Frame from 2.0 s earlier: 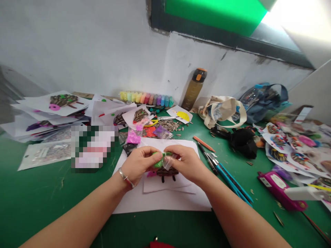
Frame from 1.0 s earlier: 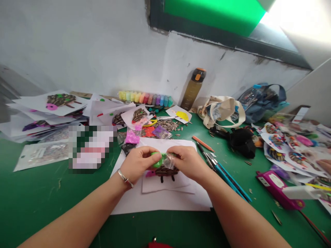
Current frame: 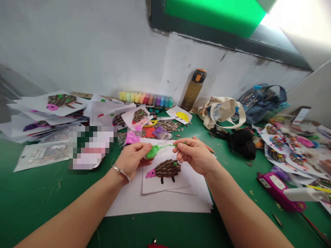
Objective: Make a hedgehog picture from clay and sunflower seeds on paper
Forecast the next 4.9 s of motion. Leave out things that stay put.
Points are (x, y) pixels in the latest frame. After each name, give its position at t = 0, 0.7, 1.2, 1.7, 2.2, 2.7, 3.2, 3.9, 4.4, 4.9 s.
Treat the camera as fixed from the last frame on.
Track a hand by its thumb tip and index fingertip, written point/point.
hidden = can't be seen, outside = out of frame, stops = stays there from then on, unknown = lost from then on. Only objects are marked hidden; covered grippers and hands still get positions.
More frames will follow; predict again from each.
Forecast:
small plastic bag of green clay: (154, 152) (155, 153) (156, 154) (156, 154) (156, 154) (155, 156) (150, 149) (151, 146) stops
left hand: (156, 144)/(153, 150) (158, 147)/(155, 151) (159, 147)/(156, 151) (158, 147)/(155, 150) (158, 147)/(156, 151) (163, 154)/(160, 152) (151, 146)/(151, 146) (155, 150)/(151, 139) (156, 151)/(151, 138) (156, 153)/(153, 139)
right hand: (178, 145)/(176, 145) (175, 145)/(176, 148) (179, 141)/(173, 143) (177, 150)/(174, 144) (173, 153)/(169, 152) (168, 165)/(161, 166) (170, 154)/(168, 151) (175, 145)/(177, 149) (173, 147)/(172, 153) (174, 146)/(171, 145)

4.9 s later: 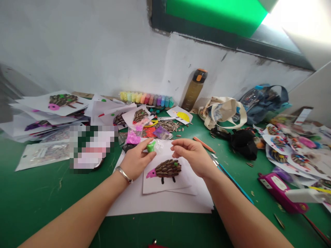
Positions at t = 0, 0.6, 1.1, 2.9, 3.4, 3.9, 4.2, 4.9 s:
small plastic bag of green clay: (153, 146) (153, 146) (145, 145) hidden (144, 145) stops
small green clay ball: hidden hidden hidden hidden (154, 152) (165, 153) (177, 158) (171, 162)
left hand: (157, 152)/(153, 139) (157, 153)/(153, 139) (150, 147)/(145, 135) (132, 124)/(162, 126) (148, 134)/(169, 139) (157, 136)/(174, 141) (158, 137)/(161, 140) (164, 157)/(168, 160)
right hand: (174, 146)/(172, 145) (175, 146)/(173, 153) (175, 146)/(172, 151) (130, 168)/(142, 132) (156, 155)/(161, 131) (170, 155)/(163, 154) (180, 158)/(175, 157) (171, 166)/(164, 165)

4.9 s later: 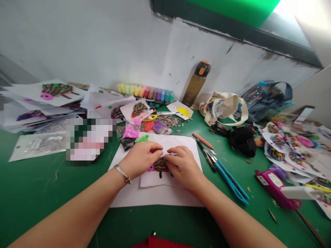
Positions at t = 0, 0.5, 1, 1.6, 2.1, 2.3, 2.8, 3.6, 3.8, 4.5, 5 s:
small plastic bag of green clay: (143, 139) (143, 139) (143, 139) (149, 141) (159, 140) (170, 151) (171, 150) (156, 143) hidden hidden hidden
left hand: (163, 151)/(166, 155) (161, 156)/(165, 159) (159, 155)/(164, 157) (148, 143)/(151, 138) (155, 143)/(161, 136) (164, 151)/(170, 145) (168, 146)/(168, 144) (156, 139)/(158, 131) (167, 147)/(167, 142) (176, 154)/(173, 158) (174, 154)/(172, 159)
right hand: (169, 161)/(162, 160) (170, 160)/(164, 160) (172, 160)/(166, 160) (186, 151)/(181, 149) (186, 150)/(181, 145) (183, 150)/(181, 139) (182, 150)/(182, 145) (172, 157)/(168, 156) (176, 153)/(172, 152) (172, 158)/(169, 156) (174, 159)/(170, 151)

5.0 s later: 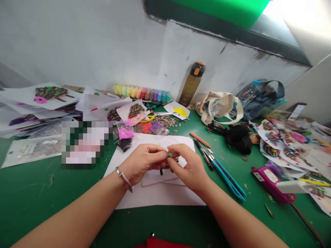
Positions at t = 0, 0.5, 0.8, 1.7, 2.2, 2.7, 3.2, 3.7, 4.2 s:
small plastic bag of green clay: hidden hidden hidden hidden hidden hidden hidden (153, 152) (152, 145)
left hand: (171, 154)/(169, 159) (171, 155)/(169, 159) (169, 151)/(166, 157) (171, 155)/(168, 159) (171, 159)/(168, 161) (172, 160)/(171, 160) (160, 144)/(155, 146) (156, 144)/(151, 152) (156, 150)/(155, 155)
right hand: (171, 159)/(167, 151) (171, 158)/(168, 160) (169, 161)/(165, 153) (170, 161)/(165, 157) (171, 159)/(168, 161) (171, 158)/(166, 157) (181, 146)/(182, 147) (183, 145)/(180, 154) (183, 145)/(182, 153)

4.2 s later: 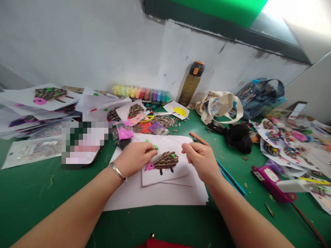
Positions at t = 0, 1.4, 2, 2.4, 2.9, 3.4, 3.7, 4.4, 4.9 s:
small plastic bag of green clay: (152, 145) (148, 136) stops
small green clay ball: hidden hidden (180, 155) (175, 158) (173, 162) stops
left hand: (156, 150)/(155, 155) (161, 143)/(155, 155) (162, 147)/(159, 149) (161, 146)/(159, 153) (162, 149)/(161, 154) (162, 149)/(161, 154) (161, 149)/(161, 154) (167, 148)/(159, 164) (159, 137)/(160, 149)
right hand: (183, 145)/(182, 153) (181, 152)/(180, 158) (180, 156)/(176, 157) (178, 160)/(172, 159) (176, 162)/(171, 165) (174, 162)/(172, 168) (178, 161)/(172, 162) (171, 154)/(167, 152) (173, 144)/(168, 143)

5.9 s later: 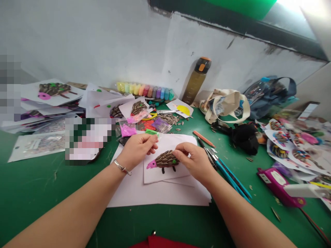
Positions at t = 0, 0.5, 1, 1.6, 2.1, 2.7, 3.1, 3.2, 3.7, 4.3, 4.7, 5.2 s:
left hand: (160, 135)/(158, 145) (160, 138)/(159, 147) (161, 150)/(166, 154) (161, 157)/(167, 162) (161, 155)/(167, 161) (161, 156)/(166, 161) (160, 155)/(166, 161) (160, 155)/(166, 161) (160, 155)/(164, 161) (160, 155)/(165, 161) (157, 148)/(164, 149) (155, 144)/(159, 142)
right hand: (175, 151)/(174, 155) (172, 155)/(166, 157) (174, 154)/(168, 153) (173, 155)/(167, 152) (169, 157)/(165, 159) (177, 157)/(167, 157) (180, 155)/(169, 154) (180, 156)/(168, 155) (186, 154)/(174, 156) (188, 153)/(176, 151) (188, 150)/(178, 144) (186, 147)/(182, 148)

